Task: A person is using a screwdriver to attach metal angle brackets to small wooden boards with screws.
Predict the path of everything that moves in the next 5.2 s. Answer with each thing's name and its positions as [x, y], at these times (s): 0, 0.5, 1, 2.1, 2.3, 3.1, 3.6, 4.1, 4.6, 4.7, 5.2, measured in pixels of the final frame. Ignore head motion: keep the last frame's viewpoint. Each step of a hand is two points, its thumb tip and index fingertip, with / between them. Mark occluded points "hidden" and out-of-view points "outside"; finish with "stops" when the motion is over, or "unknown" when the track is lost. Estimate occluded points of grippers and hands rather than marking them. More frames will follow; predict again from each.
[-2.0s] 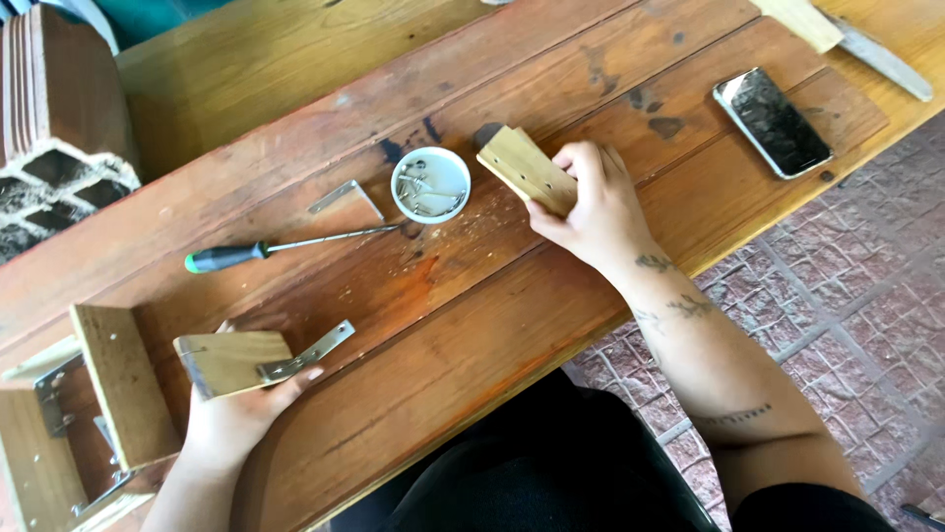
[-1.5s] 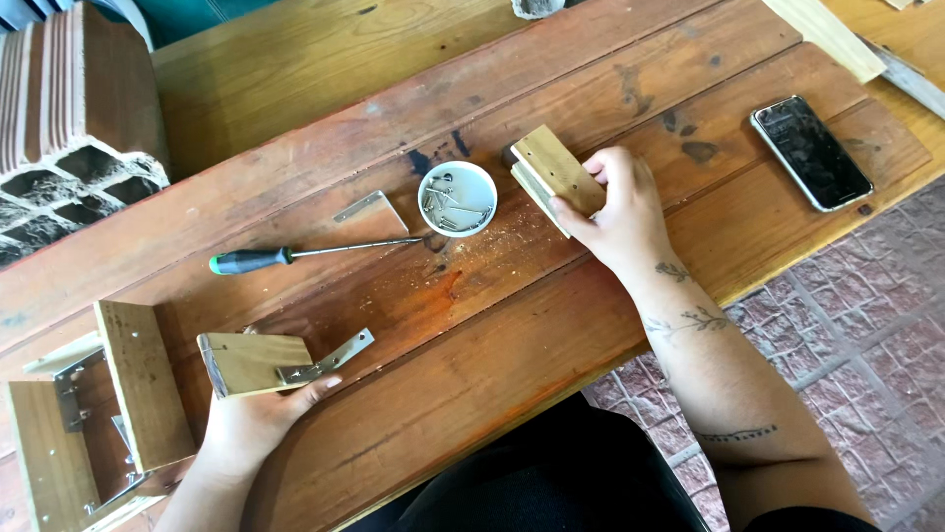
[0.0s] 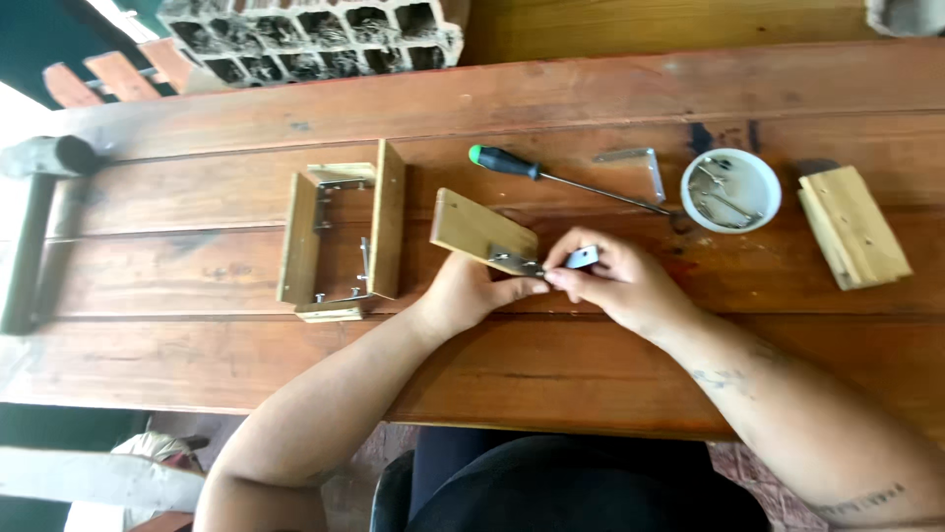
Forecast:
screwdriver with green and black handle: [526, 170] [526, 170] [526, 170] [612, 100] [729, 100] [656, 194] [650, 182] [639, 192] [651, 167] [641, 157] [644, 174]
small wooden board with metal angle bracket: [486, 233] [532, 251] [553, 265] [568, 268] [571, 267] [580, 276] [574, 267] stops
left hand: [551, 289]/[539, 240] [524, 267]/[484, 172] [545, 304]/[543, 244] [560, 296]/[544, 276] [574, 307]/[547, 277] [590, 293]/[597, 279] [590, 280]/[587, 265] stops
right hand: [554, 279]/[551, 263] [605, 262]/[597, 259] [602, 283]/[596, 260] [615, 119]/[627, 109] [715, 115]/[739, 56] [633, 218]/[670, 162] [625, 207]/[672, 153] [624, 220]/[620, 185] [634, 205]/[658, 122] [617, 190]/[662, 102] [630, 200]/[669, 98]

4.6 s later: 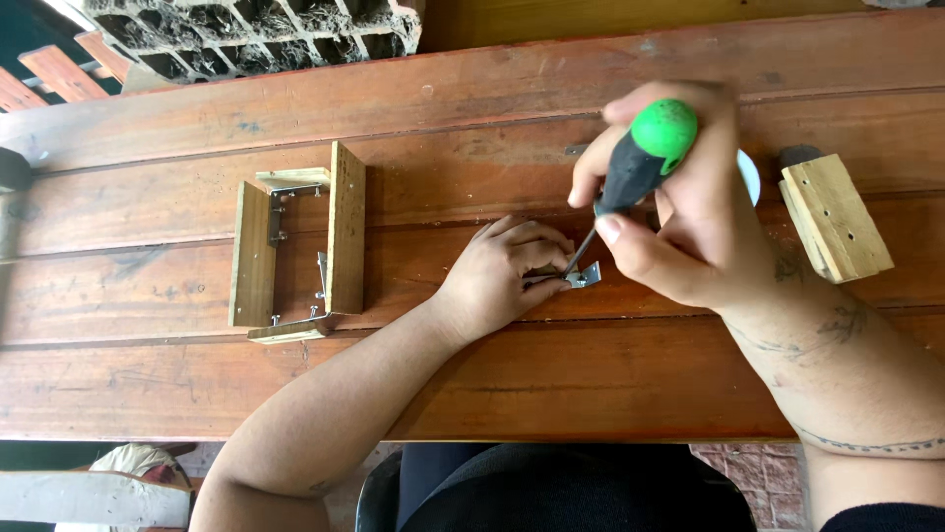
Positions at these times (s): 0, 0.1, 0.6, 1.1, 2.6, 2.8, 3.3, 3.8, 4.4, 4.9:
screwdriver with green and black handle: [623, 180] [612, 169] [616, 187] [625, 190] [613, 191] [617, 191] [629, 189] [643, 192] [660, 205] [651, 209]
right hand: [607, 220]/[630, 129] [587, 205]/[634, 104] [603, 214]/[642, 99] [601, 209]/[652, 109] [648, 185]/[615, 133] [670, 159]/[596, 146] [633, 193]/[635, 131] [680, 203]/[642, 105] [693, 228]/[669, 136] [685, 193]/[654, 136]

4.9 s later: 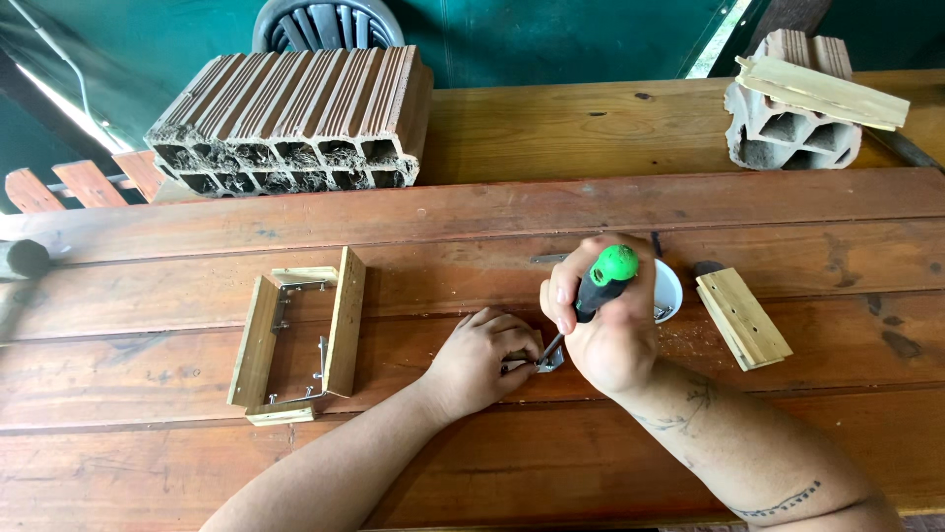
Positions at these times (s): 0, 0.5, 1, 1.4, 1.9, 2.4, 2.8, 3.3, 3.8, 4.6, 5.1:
screwdriver with green and black handle: [591, 296] [583, 277] [574, 278] [580, 284] [564, 273] [556, 273] [603, 255] [508, 263] [491, 305] stops
small wooden board with metal angle bracket: [523, 356] [523, 356] [523, 360] [524, 358] [522, 360] [519, 359] [523, 356] [523, 355] [523, 357] [500, 364] [498, 370]
left hand: [532, 370]/[530, 360] [531, 369]/[531, 361] [533, 372]/[530, 361] [533, 369]/[533, 355] [533, 370]/[533, 358] [533, 375]/[530, 361] [535, 369]/[531, 356] [532, 371]/[527, 359] [533, 373]/[526, 362] [517, 369]/[520, 350] [513, 381]/[518, 357]
right hand: [612, 286]/[589, 249] [608, 279]/[578, 205] [599, 275]/[545, 246] [594, 292]/[570, 259] [547, 300]/[555, 252] [579, 280]/[522, 281] [611, 278]/[579, 255] [526, 282]/[511, 265] [508, 293]/[504, 298] [524, 366]/[528, 370] [526, 369]/[534, 374]

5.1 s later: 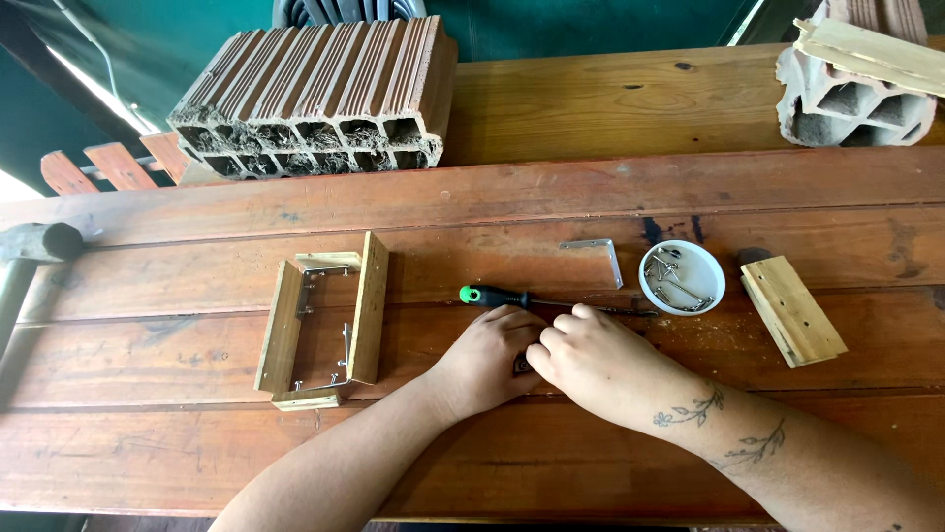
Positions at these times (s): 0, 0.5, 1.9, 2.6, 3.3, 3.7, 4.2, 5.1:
screwdriver with green and black handle: [517, 299] [517, 299] [517, 299] [534, 266] [602, 263] [591, 279] [597, 294] [572, 290]
small wooden board with metal angle bracket: [524, 359] [524, 361] [552, 350] [550, 356] [546, 339] [544, 340] [541, 342] [531, 343]
left hand: [540, 370]/[544, 346] [541, 373]/[544, 350] [554, 387]/[560, 362] [545, 391]/[559, 360] [544, 368]/[549, 340] [544, 365]/[546, 345] [543, 364]/[549, 347] [552, 360]/[546, 352]
right hand: [554, 359]/[562, 365] [552, 364]/[564, 368] [651, 257]/[658, 275] [568, 284]/[573, 283] [575, 304]/[577, 263] [571, 312]/[563, 276] [568, 324]/[546, 293] [544, 316]/[551, 265]

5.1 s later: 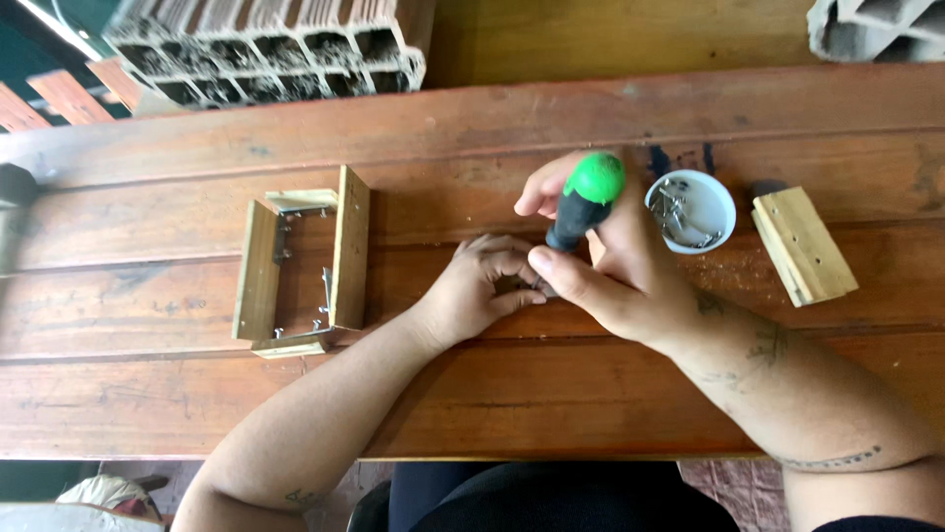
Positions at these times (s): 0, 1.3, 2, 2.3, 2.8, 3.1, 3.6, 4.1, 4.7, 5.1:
small wooden board with metal angle bracket: [526, 282] [541, 278] [543, 275] [548, 273] [545, 277] stops
right hand: [539, 253]/[548, 194] [598, 214]/[514, 159] [595, 209]/[557, 163] [627, 189]/[557, 177] [596, 223]/[540, 182] [609, 239]/[568, 168] [623, 191]/[526, 180] [596, 216]/[566, 174] [583, 226]/[571, 181] [626, 197]/[529, 176]

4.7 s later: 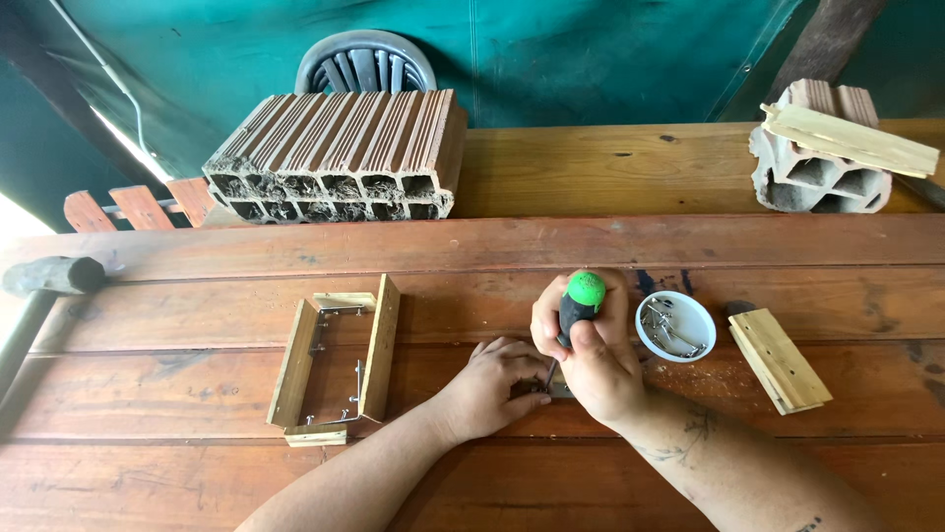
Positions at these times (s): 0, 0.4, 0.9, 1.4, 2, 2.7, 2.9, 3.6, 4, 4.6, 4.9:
screwdriver with green and black handle: [571, 318] [573, 320] [582, 312] [571, 307] [565, 321] [560, 327] [559, 337] [567, 330] [562, 332] [602, 275] [611, 220]
right hand: [580, 330]/[569, 297] [611, 311]/[537, 293] [582, 326]/[584, 283] [580, 317]/[557, 278] [576, 330]/[547, 307] [585, 335]/[528, 335] [588, 345]/[531, 358] [558, 347]/[553, 328] [585, 350]/[529, 355] [619, 265]/[574, 269] [616, 231]/[609, 202]

